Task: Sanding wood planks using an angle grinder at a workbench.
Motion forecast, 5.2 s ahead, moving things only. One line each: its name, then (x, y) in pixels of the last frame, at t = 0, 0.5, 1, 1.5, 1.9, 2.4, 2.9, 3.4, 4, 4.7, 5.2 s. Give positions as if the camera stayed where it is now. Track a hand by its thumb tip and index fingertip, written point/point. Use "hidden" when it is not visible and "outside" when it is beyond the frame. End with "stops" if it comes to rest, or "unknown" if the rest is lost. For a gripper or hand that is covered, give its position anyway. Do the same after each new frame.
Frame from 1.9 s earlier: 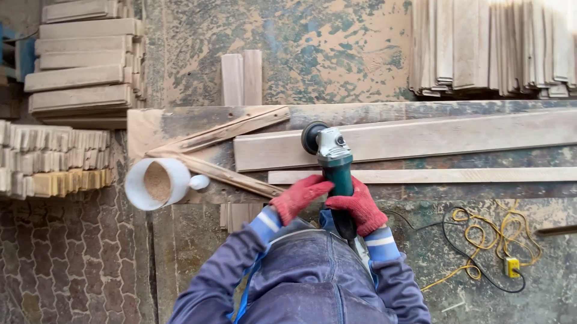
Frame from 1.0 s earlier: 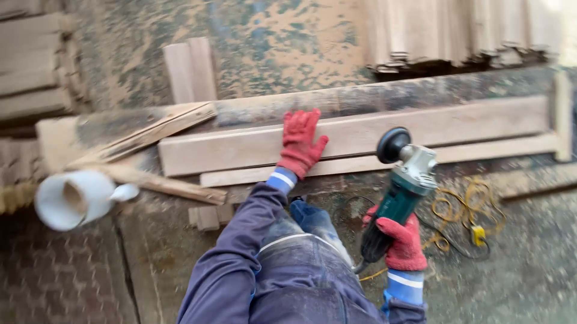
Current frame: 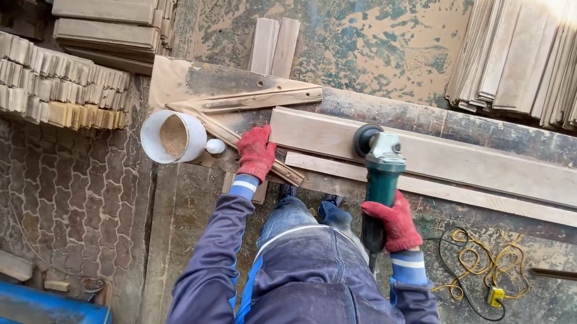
teal angle grinder: (382, 178) (336, 175) (397, 187) (420, 188) (337, 167) (425, 183) (330, 161) (448, 186) (327, 166) (395, 189) (424, 196)
left hand: (274, 144)/(269, 129) (276, 142)/(269, 127) (286, 134)/(264, 118) (286, 149)/(270, 117) (282, 149)/(269, 117) (278, 149)/(266, 117) (276, 147)/(264, 116) (272, 145)/(262, 115) stops
right hand: (357, 205)/(372, 193) (314, 202)/(333, 189) (369, 202)/(389, 195) (387, 203)/(408, 195) (312, 194)/(334, 172) (392, 199)/(412, 192) (312, 189)/(330, 166) (417, 201)/(435, 194) (308, 196)/(328, 170) (365, 209)/(385, 195) (396, 211)/(415, 200)

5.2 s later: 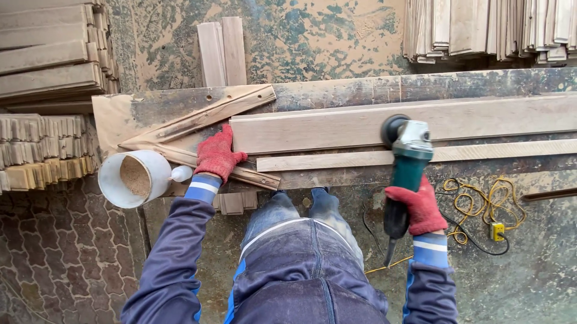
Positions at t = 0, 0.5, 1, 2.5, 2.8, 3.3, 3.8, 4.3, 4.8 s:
teal angle grinder: (408, 168) (322, 171) (379, 154) (300, 158) (344, 154) (418, 148) (438, 156) (327, 164) (350, 168)
right hand: (384, 190)/(401, 173) (312, 205)/(324, 174) (357, 183)/(372, 161) (288, 191)/(302, 161) (329, 188)/(341, 163) (405, 175)/(410, 160) (417, 179)/(426, 164) (309, 194)/(325, 170) (333, 200)/(347, 176)

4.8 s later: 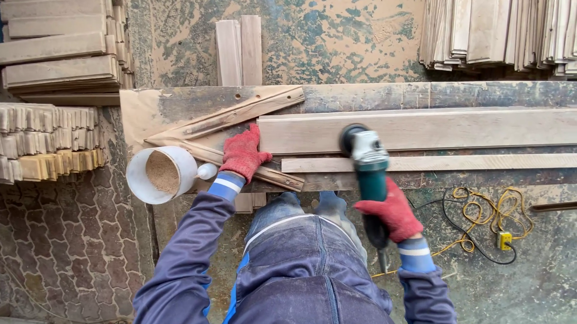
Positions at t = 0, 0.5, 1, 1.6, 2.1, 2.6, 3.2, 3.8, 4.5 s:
teal angle grinder: (371, 176) (434, 169) (330, 171) (456, 161) (322, 164) (459, 156) (380, 175) (384, 161) (510, 157)
left hand: (270, 156)/(251, 127) (266, 158)/(248, 129) (267, 153)/(251, 124) (265, 154)/(251, 126) (264, 154)/(247, 125) (264, 157)/(247, 128) (264, 154)/(247, 125) (263, 153)/(247, 125) (362, 117)/(346, 106)
right hand: (353, 208)/(367, 184) (406, 190)/(425, 176) (315, 203)/(330, 174) (434, 181)/(440, 170) (308, 197)/(321, 166) (435, 179)/(449, 164) (357, 204)/(372, 183) (366, 186)/(378, 166) (487, 180)/(500, 164)

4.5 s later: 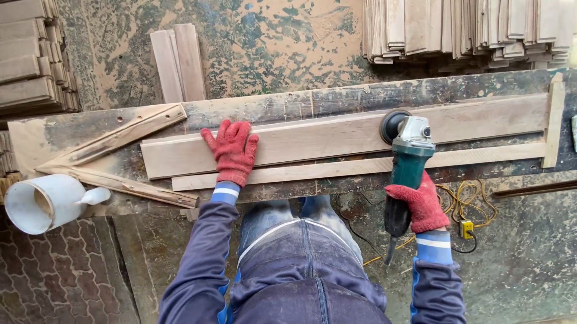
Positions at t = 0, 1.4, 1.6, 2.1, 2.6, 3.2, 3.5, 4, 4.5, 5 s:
teal angle grinder: (408, 165) (338, 182) (379, 168) (329, 175) (392, 160) (346, 175) (400, 175) (392, 181) (316, 186) (328, 184)
right hand: (385, 191)/(402, 171) (321, 210)/(336, 186) (352, 193)/(372, 173) (311, 205)/(328, 177) (364, 184)/(385, 167) (323, 204)/(340, 179) (372, 197)/(391, 182) (362, 202)/(383, 184) (300, 215)/(317, 185) (302, 212)/(322, 185)

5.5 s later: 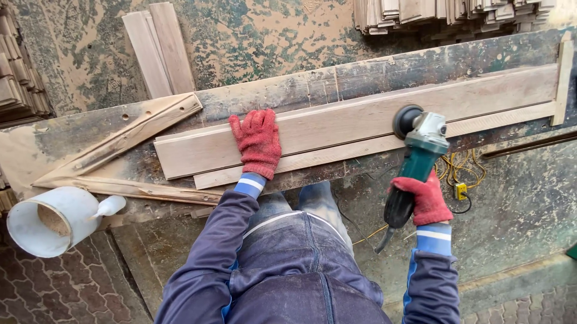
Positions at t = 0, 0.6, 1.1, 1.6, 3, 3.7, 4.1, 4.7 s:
teal angle grinder: (420, 159) (348, 177) (448, 139) (342, 160) (457, 136) (371, 156) (567, 151) outside
long wide wooden plank: (368, 119) (372, 119) (368, 121) (368, 118) (379, 116) (383, 114) (386, 109) (412, 107)
left hand: (277, 127)/(273, 112) (275, 127)/(272, 111) (276, 127)/(274, 112) (272, 125)/(256, 104) (271, 125)/(269, 110) (273, 122)/(273, 106) (336, 114)/(309, 90) (408, 114)/(390, 94)
right hand: (390, 183)/(407, 166) (335, 210)/(344, 178) (421, 164)/(435, 149) (329, 193)/(340, 163) (432, 163)/(445, 142) (355, 189)/(365, 159) (537, 166)/(533, 158) outside

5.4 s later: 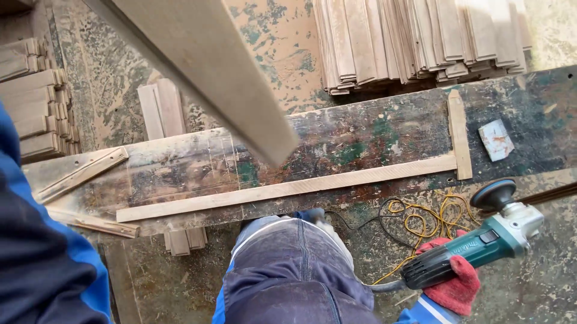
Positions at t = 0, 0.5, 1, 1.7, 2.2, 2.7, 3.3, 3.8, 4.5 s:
teal angle grinder: (482, 243) (487, 251) (458, 236) (446, 235) hidden hidden (178, 229) (189, 221) (173, 219)
long wide wooden plank: (185, 40) (206, 157) (259, 172) (257, 168) (278, 164) (271, 160) (249, 176) stops
left hand: (27, 189)/(25, 187) (202, 165)/(204, 164) (233, 183)/(239, 176) (267, 160)/(260, 148) (244, 158)/(223, 146) (153, 199)/(149, 190) (193, 229)/(201, 212) (192, 229)/(202, 223) (172, 226)/(184, 217)
right hand: (454, 264)/(460, 231) (460, 268)/(465, 236) (436, 259)/(439, 224) (424, 260)/(428, 228) unknown

